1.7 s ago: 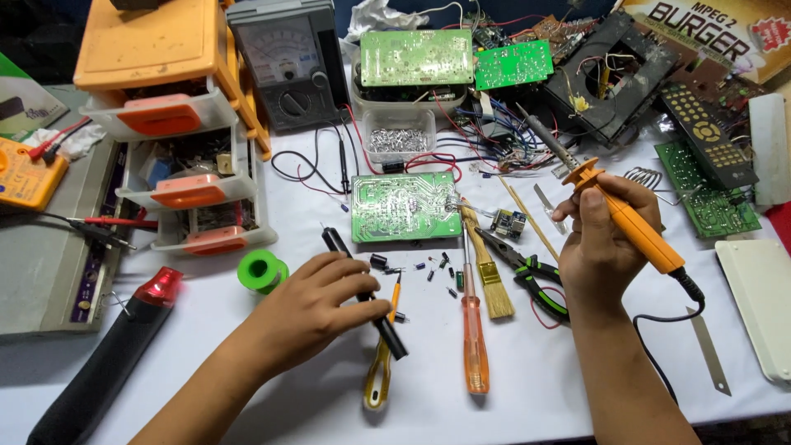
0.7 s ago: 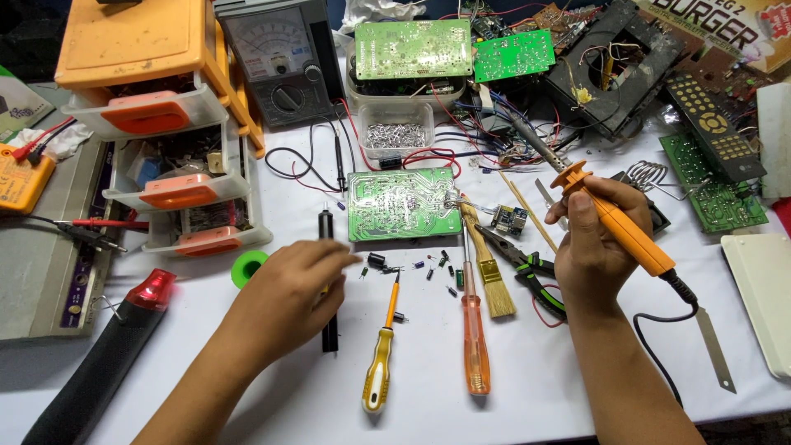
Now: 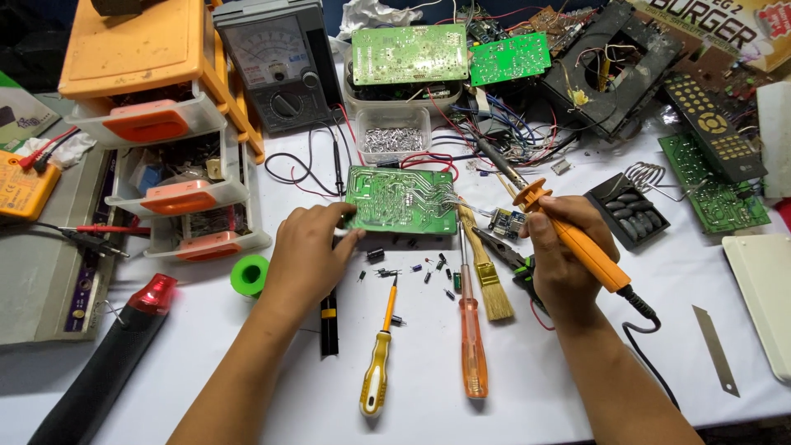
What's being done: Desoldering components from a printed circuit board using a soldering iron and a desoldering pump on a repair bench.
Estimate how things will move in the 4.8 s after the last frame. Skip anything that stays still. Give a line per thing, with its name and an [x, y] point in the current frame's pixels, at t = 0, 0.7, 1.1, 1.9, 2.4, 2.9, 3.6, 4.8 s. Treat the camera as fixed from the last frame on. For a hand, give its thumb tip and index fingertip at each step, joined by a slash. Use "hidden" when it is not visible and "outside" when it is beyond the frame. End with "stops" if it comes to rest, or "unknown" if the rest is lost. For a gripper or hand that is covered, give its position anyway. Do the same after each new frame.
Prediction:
orange soldering iron: [556, 225] [495, 238] [471, 245] [449, 249] [511, 251] [550, 238] [527, 239] [517, 239]
green circuit board with wired module: [400, 200] [389, 203] [381, 208] [382, 225] [382, 230] [382, 233] stops
left hand: [355, 235]/[352, 209] [343, 210]/[343, 201] [333, 208]/[334, 200] [387, 258]/[364, 222] [388, 253]/[365, 234] [389, 259]/[374, 230] [397, 271]/[374, 230] [398, 267]/[377, 231]
right hand: [544, 213]/[548, 204] [460, 240]/[474, 225] [446, 240]/[443, 235] [430, 244]/[420, 243] [483, 251]/[492, 230] [546, 224]/[530, 230] [524, 220]/[511, 238] [515, 216]/[502, 238]

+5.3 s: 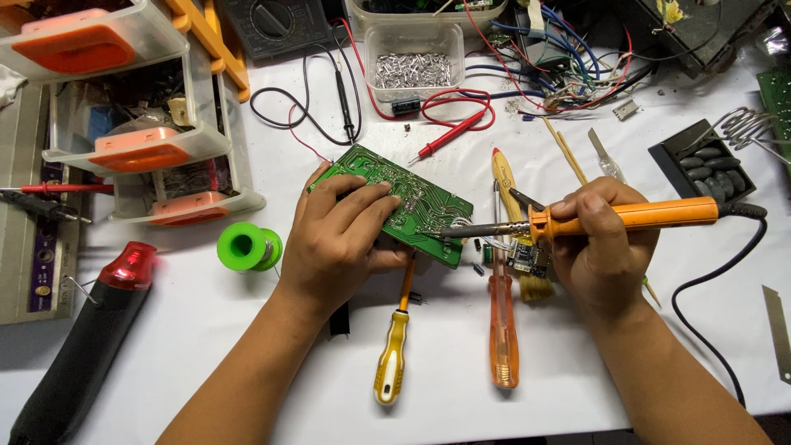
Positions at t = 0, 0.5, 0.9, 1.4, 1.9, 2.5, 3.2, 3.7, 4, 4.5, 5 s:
orange soldering iron: [581, 221] [579, 224] [581, 224] [581, 224] [586, 219] [588, 218] [614, 207] [620, 208] [613, 206] [568, 212] [552, 215]
green circuit board with wired module: [398, 205] [398, 205] [398, 206] [398, 205] [400, 207] [407, 207] [388, 185] [393, 165] [400, 167] [393, 167] [393, 166]
left hand: [417, 242]/[393, 199] [421, 247]/[392, 198] [421, 246]/[392, 198] [421, 249]/[392, 200] [418, 257]/[393, 201] [390, 216]/[401, 205] [382, 219]/[383, 182] [431, 246]/[387, 178] stops
right hand: [590, 199]/[566, 216] [587, 204]/[565, 219] [588, 205]/[565, 219] [588, 205]/[565, 219] [598, 200]/[574, 215] [600, 194]/[576, 214] [636, 180]/[606, 199] [641, 182]/[611, 199] [628, 179]/[599, 196] [576, 192]/[555, 202] [557, 196]/[537, 210]

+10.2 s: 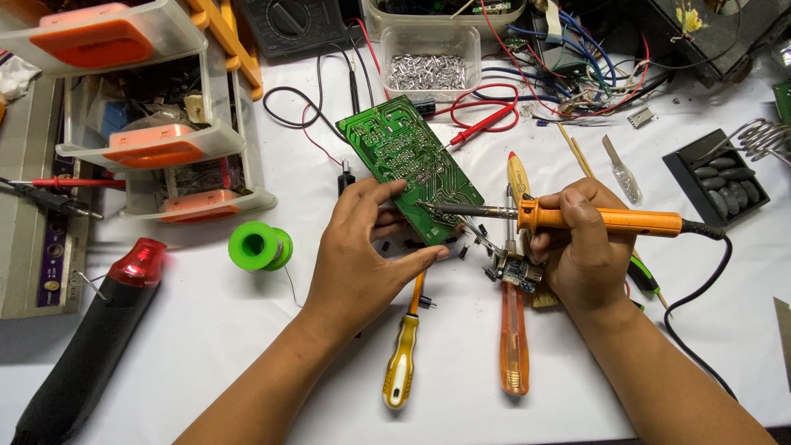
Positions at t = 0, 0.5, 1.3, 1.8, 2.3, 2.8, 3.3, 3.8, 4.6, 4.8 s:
orange soldering iron: [560, 218] [559, 217] [558, 216] [572, 209] [574, 208] [588, 202] stops
left hand: [443, 252]/[407, 183] [442, 253]/[404, 183] [442, 252]/[404, 183] [412, 237]/[407, 175] [403, 221]/[365, 163] [416, 218]/[383, 183] [425, 214]/[388, 184] [414, 210]/[388, 177] [409, 214]/[393, 162] [406, 216]/[412, 176]
right hand: [571, 194]/[554, 212] [571, 194]/[554, 212] [568, 192]/[552, 210] [586, 185]/[565, 199] [587, 186]/[559, 195] [608, 176]/[580, 181] [607, 175]/[579, 182] stops

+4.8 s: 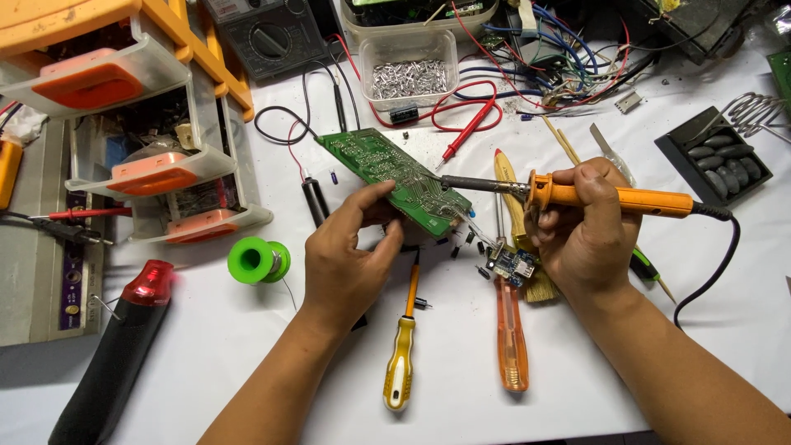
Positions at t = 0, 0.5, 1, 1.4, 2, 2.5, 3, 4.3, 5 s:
orange soldering iron: [570, 195] [574, 193] [579, 191] [577, 192] [578, 194] [574, 197] [573, 198] [591, 188] [604, 182]
left hand: [390, 222]/[390, 183] [403, 217]/[404, 199] [401, 217]/[405, 204] [400, 219]/[404, 205] [394, 224]/[397, 206] [377, 238]/[386, 192] [377, 244]/[387, 183] [375, 249]/[388, 191] [378, 238]/[402, 193]
right hand: [583, 169]/[557, 180] [593, 163]/[562, 174] [595, 164]/[568, 173] [595, 163]/[568, 175] [595, 170]/[574, 186] [589, 171]/[566, 188] [587, 172]/[565, 186] [610, 165]/[588, 175] [622, 160]/[605, 168]

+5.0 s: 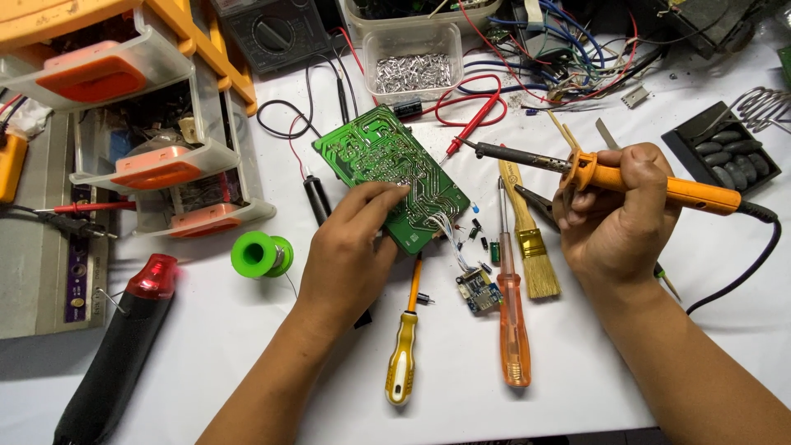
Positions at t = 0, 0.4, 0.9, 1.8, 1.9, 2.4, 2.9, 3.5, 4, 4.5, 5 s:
orange soldering iron: [611, 178] [630, 169] [650, 168] [644, 174] [643, 173] [637, 173] [636, 172] [637, 170] [630, 172] stops
green circuit board with wired module: [392, 178] [395, 153] [397, 135] [384, 152] [382, 152] [377, 160] [369, 155] [369, 173] [368, 180] stops
left hand: [381, 234]/[406, 189] [389, 187]/[378, 147] [406, 159]/[382, 130] [372, 180]/[380, 185] [369, 182]/[377, 188] [373, 185]/[386, 187] [361, 187]/[374, 176] [341, 202]/[342, 198] [410, 234]/[412, 223] [350, 241]/[319, 187] [320, 209]/[306, 188]
right hand: [630, 156]/[611, 164] [659, 145]/[628, 156] [681, 142]/[647, 154] [668, 150]/[641, 159] [669, 149]/[640, 157] [661, 147]/[633, 156] [657, 148]/[630, 156] [661, 141]/[624, 145] [653, 142]/[617, 146] stops

